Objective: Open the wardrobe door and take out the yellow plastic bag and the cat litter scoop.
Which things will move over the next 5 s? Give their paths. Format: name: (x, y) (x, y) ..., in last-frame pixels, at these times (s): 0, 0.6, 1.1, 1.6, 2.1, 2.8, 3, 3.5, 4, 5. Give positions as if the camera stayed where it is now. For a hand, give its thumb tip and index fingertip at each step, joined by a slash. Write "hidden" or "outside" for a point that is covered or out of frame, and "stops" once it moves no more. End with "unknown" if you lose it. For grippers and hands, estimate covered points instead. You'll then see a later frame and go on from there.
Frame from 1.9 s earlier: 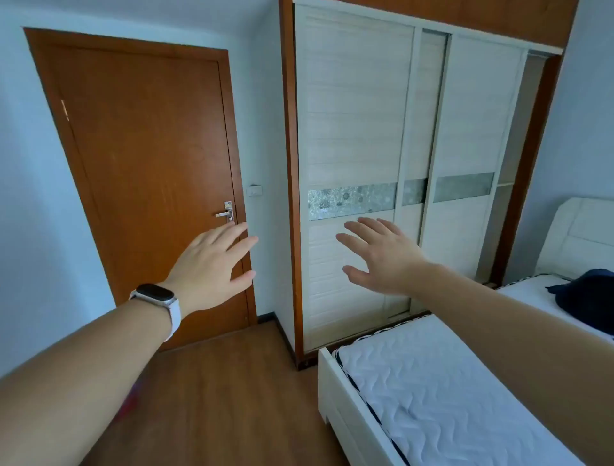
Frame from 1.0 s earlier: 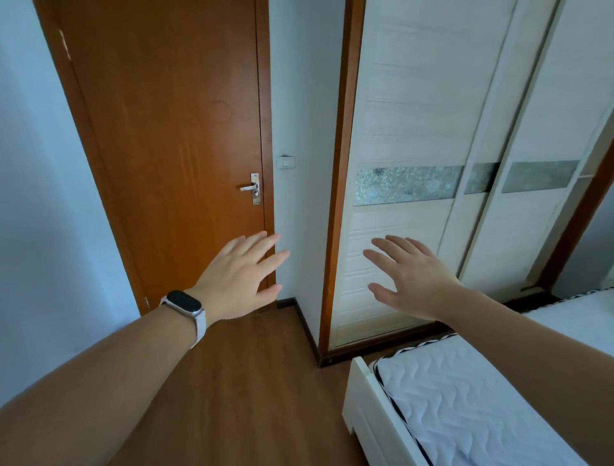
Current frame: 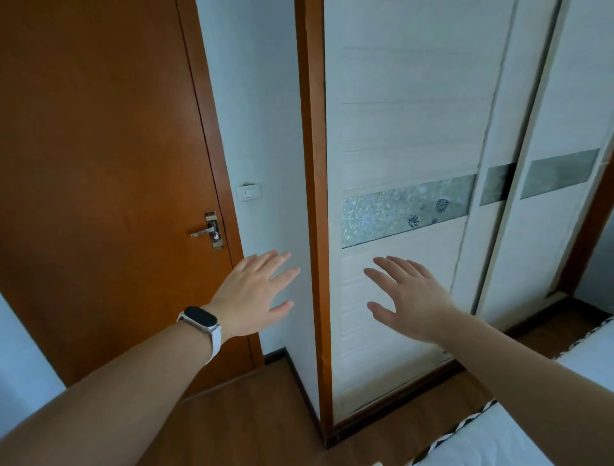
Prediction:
white sliding wardrobe door: (413, 178) (413, 178) (413, 178) (409, 166) (407, 172) (429, 164) (435, 162) (456, 161) (469, 159) (500, 157)
left hand: (294, 298)/(298, 264) (334, 211)/(335, 187) (337, 173)/(340, 152) (329, 166)/(330, 154) (333, 168)/(335, 151) (355, 171)/(364, 138) (364, 171)/(373, 138) (389, 167)/(397, 136) (409, 165)/(416, 138) (451, 160)/(461, 128)
right hand: (372, 304)/(372, 276) (378, 233)/(378, 214) (360, 205)/(364, 187) (330, 190)/(339, 164) (328, 191)/(341, 164) (351, 187)/(365, 163) (359, 186)/(372, 162) (385, 180)/(398, 158) (403, 174)/(415, 154) (443, 167)/(458, 145)

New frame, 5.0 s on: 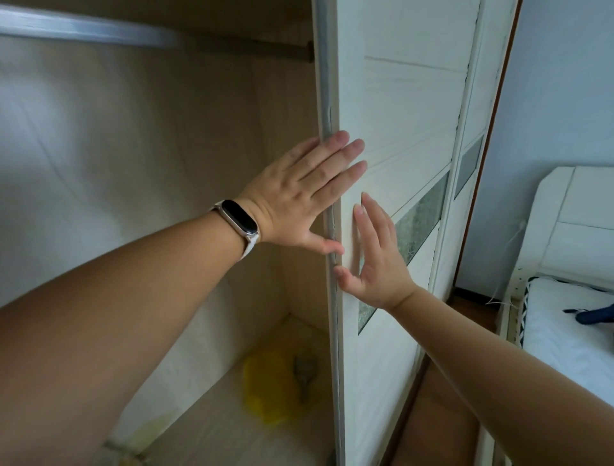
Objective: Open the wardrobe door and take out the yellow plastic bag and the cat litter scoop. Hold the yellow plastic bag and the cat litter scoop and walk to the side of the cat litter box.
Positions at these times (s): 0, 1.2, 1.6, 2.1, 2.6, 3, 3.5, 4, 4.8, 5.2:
white sliding wardrobe door: (408, 183) (427, 162) (450, 416) stops
yellow plastic bag: (272, 386) (272, 386) (272, 386) (272, 386) (272, 386) (272, 386) (269, 385) (252, 399) (206, 422) (144, 464)
gray cat litter scoop: (305, 373) (305, 373) (305, 373) (305, 373) (305, 373) (305, 373) (301, 373) (298, 384) (239, 398) (193, 420)
left hand: (348, 238)/(357, 150) (382, 209)/(396, 155) (292, 292)/(295, 262) (245, 395)/(241, 372) (253, 408)/(249, 391) (275, 416)/(270, 392) (281, 423)/(276, 416) (260, 430)/(258, 429) (202, 451)/(204, 447) outside
right hand: (332, 257)/(358, 198) (378, 228)/(395, 189) (360, 296)/(358, 271) (301, 363)/(298, 339) (297, 390)/(302, 380) (301, 400)/(304, 390) (301, 390)/(306, 384) (305, 401)/(311, 401) (257, 425)/(258, 417) (226, 441)/(224, 440)

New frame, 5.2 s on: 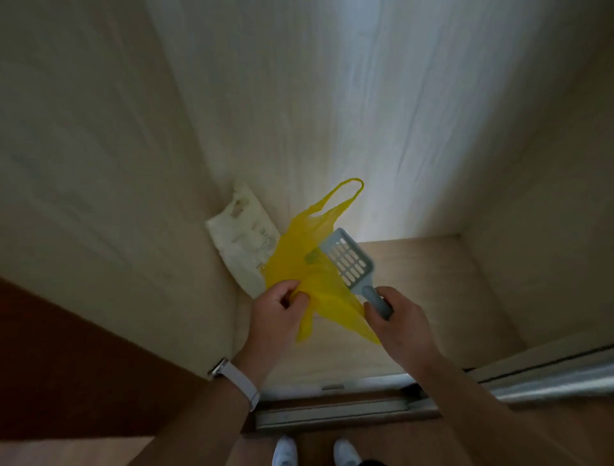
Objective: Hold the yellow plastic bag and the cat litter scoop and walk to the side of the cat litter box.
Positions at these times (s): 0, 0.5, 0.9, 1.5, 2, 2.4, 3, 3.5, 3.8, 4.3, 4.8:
yellow plastic bag: (303, 267) (236, 355) outside outside outside outside hidden hidden hidden hidden hidden
gray cat litter scoop: (351, 267) (284, 318) outside outside outside outside outside hidden hidden hidden hidden
left hand: (302, 292)/(306, 293) (251, 385)/(254, 382) outside outside outside outside unknown
right hand: (367, 306)/(367, 304) (326, 343)/(328, 346) outside outside outside outside outside unknown

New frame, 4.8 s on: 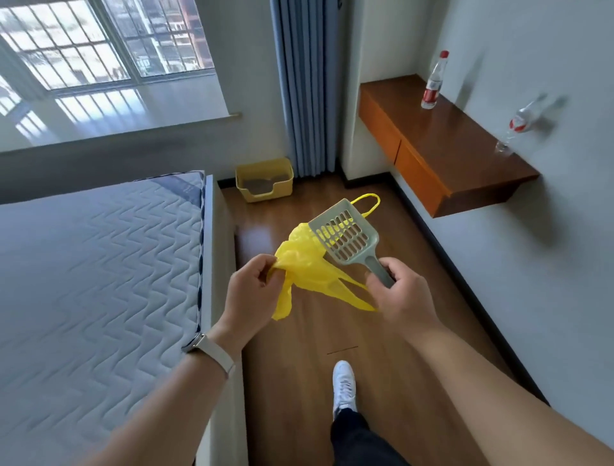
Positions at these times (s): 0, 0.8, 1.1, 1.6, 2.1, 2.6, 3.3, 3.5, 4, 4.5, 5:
yellow plastic bag: (305, 263) (288, 132) (263, 117) (233, 85) (238, 84) (258, 79) (245, 109) (246, 127) (253, 167) (247, 167) (242, 171)
gray cat litter scoop: (349, 238) (316, 134) (291, 119) (268, 89) (266, 91) (276, 92) (265, 117) (264, 136) (266, 173) (266, 176) (262, 190)
left hand: (278, 272)/(284, 271) (271, 138)/(276, 132) (248, 121)/(251, 118) (221, 91)/(223, 88) (227, 88)/(229, 85) (248, 83)/(250, 78) (236, 111)/(238, 111) (242, 131)/(243, 130) (247, 169)/(248, 168) (240, 168)/(241, 167) (234, 171)/(235, 169)
right hand: (370, 276)/(372, 281) (331, 139)/(331, 139) (300, 119)/(300, 120) (271, 87)/(273, 89) (272, 85)/(273, 87) (285, 82)/(286, 82) (268, 108)/(270, 109) (268, 128)/(269, 129) (272, 170)/(272, 171) (271, 174)/(273, 176) (266, 183)/(268, 184)

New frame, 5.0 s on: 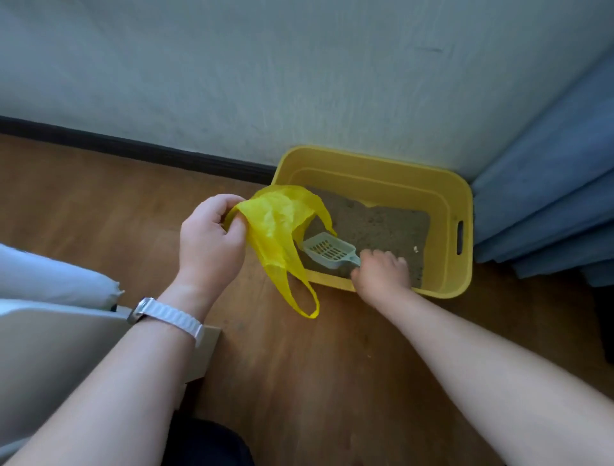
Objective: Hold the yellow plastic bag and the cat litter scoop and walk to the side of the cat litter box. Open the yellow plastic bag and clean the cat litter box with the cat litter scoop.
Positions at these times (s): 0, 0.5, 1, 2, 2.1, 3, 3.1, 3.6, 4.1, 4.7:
yellow plastic bag: (278, 226) (226, 210) (218, 202) (309, 199) (323, 200) (441, 225) (435, 227) (430, 278) (402, 268) (434, 352)
gray cat litter scoop: (334, 252) (335, 248) (339, 253) (364, 271) stops
left hand: (238, 216)/(247, 207) (161, 203)/(171, 194) (169, 199)/(176, 196) (269, 193)/(276, 188) (286, 193)/(295, 188) (401, 254)/(405, 242) (409, 256)/(406, 211) (408, 255)/(405, 249) (406, 234)/(398, 184) (396, 282)/(396, 296)
right hand: (358, 263)/(363, 259) (364, 265)/(374, 269) (358, 267)/(366, 270) (377, 270)/(382, 250) (395, 262)/(396, 236) (437, 234)/(430, 231) (434, 238)/(420, 241) (421, 261)/(423, 267) (425, 268)/(438, 278) (445, 263)/(465, 272)

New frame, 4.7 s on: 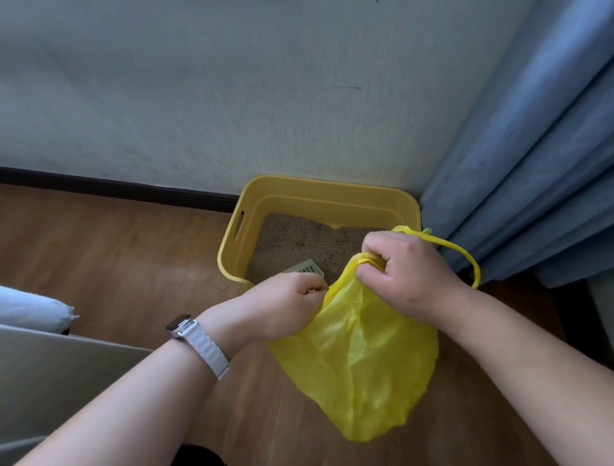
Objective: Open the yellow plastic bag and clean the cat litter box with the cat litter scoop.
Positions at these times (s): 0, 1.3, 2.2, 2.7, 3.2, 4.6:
yellow plastic bag: (360, 351) (344, 309) (355, 305) (349, 294) (330, 319) (285, 336)
gray cat litter scoop: (307, 271) (307, 271) (307, 271) hidden hidden (285, 279)
left hand: (328, 288)/(330, 302) (307, 308)/(331, 287) (349, 319)/(324, 304) (304, 304)/(286, 314) (274, 332)/(291, 281) (244, 279)/(241, 281)
right hand: (362, 265)/(378, 271) (355, 325)/(337, 271) (378, 331)/(386, 286) (404, 288)/(406, 270) (380, 362)/(360, 290) (310, 285)/(311, 277)

